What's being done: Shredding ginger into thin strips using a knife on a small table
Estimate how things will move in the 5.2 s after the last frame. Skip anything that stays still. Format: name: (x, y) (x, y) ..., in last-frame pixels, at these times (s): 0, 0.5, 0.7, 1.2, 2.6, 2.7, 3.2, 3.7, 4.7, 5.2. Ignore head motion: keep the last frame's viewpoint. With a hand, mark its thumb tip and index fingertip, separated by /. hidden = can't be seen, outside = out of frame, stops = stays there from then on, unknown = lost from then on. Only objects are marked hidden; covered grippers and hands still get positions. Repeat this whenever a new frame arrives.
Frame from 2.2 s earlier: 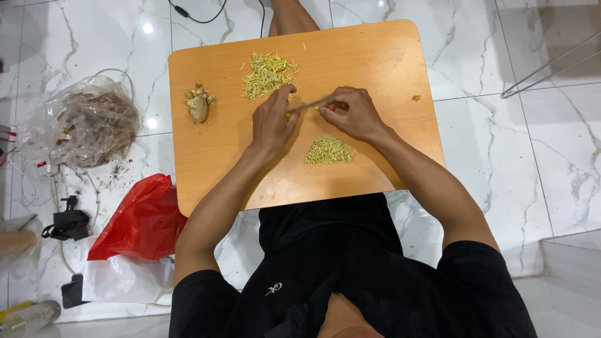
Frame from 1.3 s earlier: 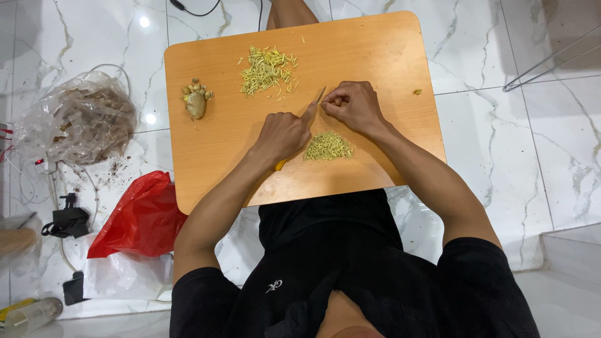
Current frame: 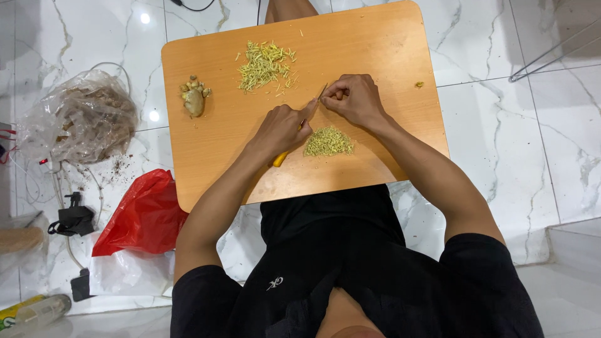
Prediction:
yellow-handled knife: (301, 123) (302, 123) (302, 124) (303, 125) (263, 88) (257, 86) (256, 80) (256, 77) (302, 116) (300, 117)
left hand: (305, 125)/(315, 104) (306, 126)/(317, 102) (305, 126)/(316, 104) (306, 127)/(317, 104) (268, 85)/(266, 69) (265, 89)/(259, 66) (256, 74)/(260, 65) (256, 74)/(261, 65) (310, 100)/(319, 100) (312, 100)/(316, 99)
right hand: (327, 103)/(325, 98) (328, 103)/(326, 99) (329, 103)/(326, 98) (331, 102)/(327, 98) (333, 89)/(335, 94) (333, 89)/(333, 95) (331, 91)/(332, 96) (330, 91)/(332, 96) (322, 101)/(317, 100) (321, 99)/(320, 103)

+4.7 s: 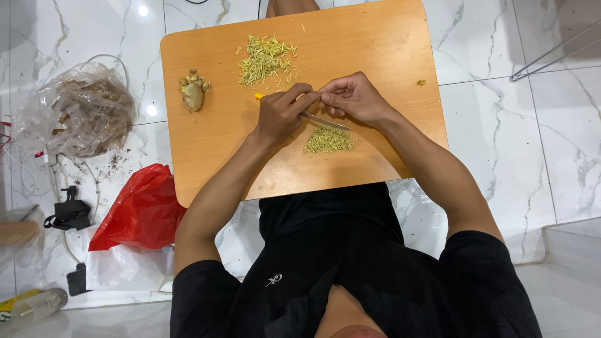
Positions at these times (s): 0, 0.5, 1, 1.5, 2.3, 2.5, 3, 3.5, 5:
yellow-handled knife: (302, 113) (301, 113) (295, 115) (293, 114) (293, 117) (293, 116) (292, 114) (302, 119) (295, 89)
left hand: (311, 96)/(320, 96) (313, 96)/(317, 96) (310, 101)/(322, 99) (314, 101)/(319, 100) (314, 104)/(321, 104) (315, 105)/(322, 104) (316, 104)/(322, 101) (306, 107)/(314, 110) (295, 96)/(300, 75)
right hand: (323, 97)/(317, 96) (322, 96)/(320, 99) (323, 97)/(321, 100) (322, 102)/(321, 104) (322, 102)/(315, 95) (324, 105)/(318, 98) (323, 102)/(317, 104) (317, 111)/(315, 109) (326, 101)/(325, 99)

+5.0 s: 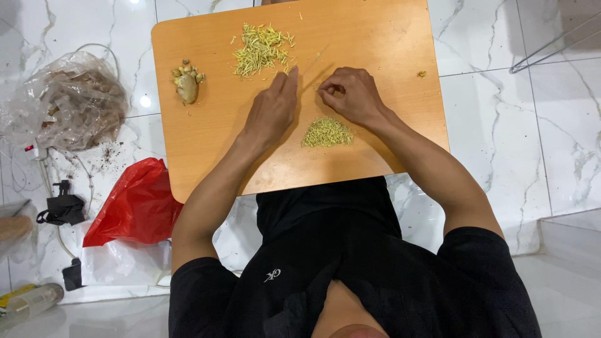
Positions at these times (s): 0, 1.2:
yellow-handled knife: (293, 83) (302, 118)
left hand: (293, 90)/(298, 68) (305, 122)/(311, 92)

